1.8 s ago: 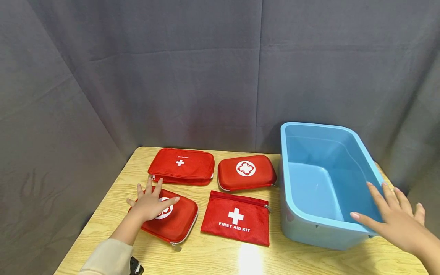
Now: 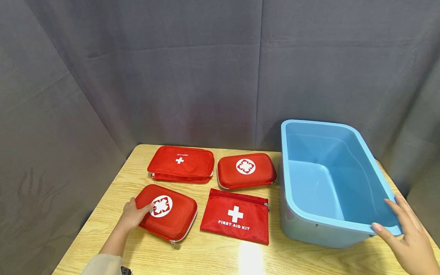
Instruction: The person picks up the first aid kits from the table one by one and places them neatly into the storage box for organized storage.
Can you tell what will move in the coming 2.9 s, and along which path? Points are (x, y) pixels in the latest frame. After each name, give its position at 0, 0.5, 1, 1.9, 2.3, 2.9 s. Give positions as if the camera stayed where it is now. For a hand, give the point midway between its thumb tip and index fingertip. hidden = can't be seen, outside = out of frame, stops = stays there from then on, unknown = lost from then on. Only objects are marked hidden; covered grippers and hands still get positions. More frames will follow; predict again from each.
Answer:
red hard-shell first aid case with round white emblem: (164, 211) (164, 211) (163, 211) (166, 211) (164, 210) (185, 195)
left hand: (148, 198) (145, 201) (147, 204) (146, 200) (142, 198) (161, 182)

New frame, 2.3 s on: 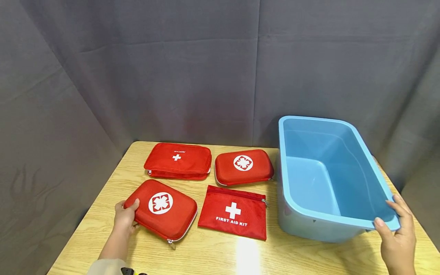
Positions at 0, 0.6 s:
red hard-shell first aid case with round white emblem: (162, 207) (182, 192)
left hand: (139, 196) (158, 179)

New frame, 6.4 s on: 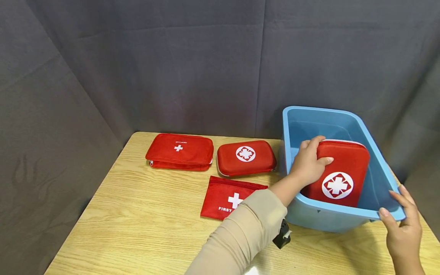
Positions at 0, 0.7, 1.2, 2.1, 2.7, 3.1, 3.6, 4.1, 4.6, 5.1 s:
red hard-shell first aid case with round white emblem: (338, 175) (334, 178) (335, 184) (330, 181) (312, 182) stops
left hand: (322, 146) (323, 154) (326, 162) (314, 161) (324, 155) (309, 150) (280, 151) (256, 160) (239, 169) (229, 177)

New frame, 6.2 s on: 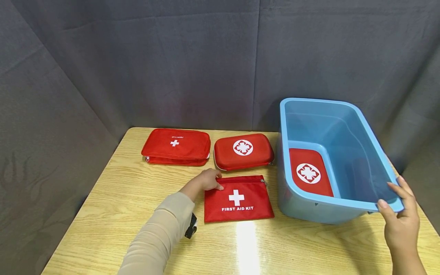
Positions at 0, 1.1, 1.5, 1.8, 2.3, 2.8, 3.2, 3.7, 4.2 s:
flat red FIRST AID KIT zipper pouch: (237, 199) (242, 215) (242, 214) (241, 210) (238, 175) (244, 156) (256, 148) (276, 146) (294, 143)
left hand: (224, 181) (223, 202) (224, 200) (222, 196) (218, 174) (225, 161) (234, 157) (252, 155) (269, 150)

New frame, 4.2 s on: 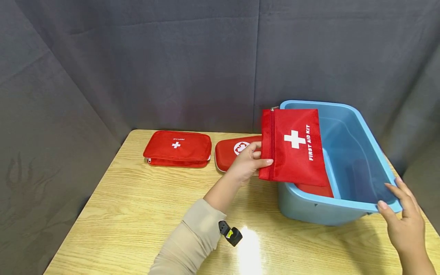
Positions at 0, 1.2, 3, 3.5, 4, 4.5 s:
flat red FIRST AID KIT zipper pouch: (293, 144) (330, 145) hidden hidden (324, 175) (324, 175)
left hand: (270, 152) (305, 151) unknown

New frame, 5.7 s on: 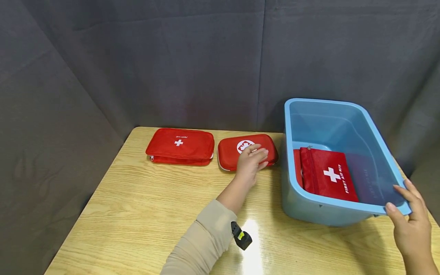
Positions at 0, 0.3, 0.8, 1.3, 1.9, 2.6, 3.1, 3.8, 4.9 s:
left hand: (262, 147) (249, 151) (235, 155) (228, 158) (225, 160) (227, 159) (227, 160) (229, 155) (218, 147)

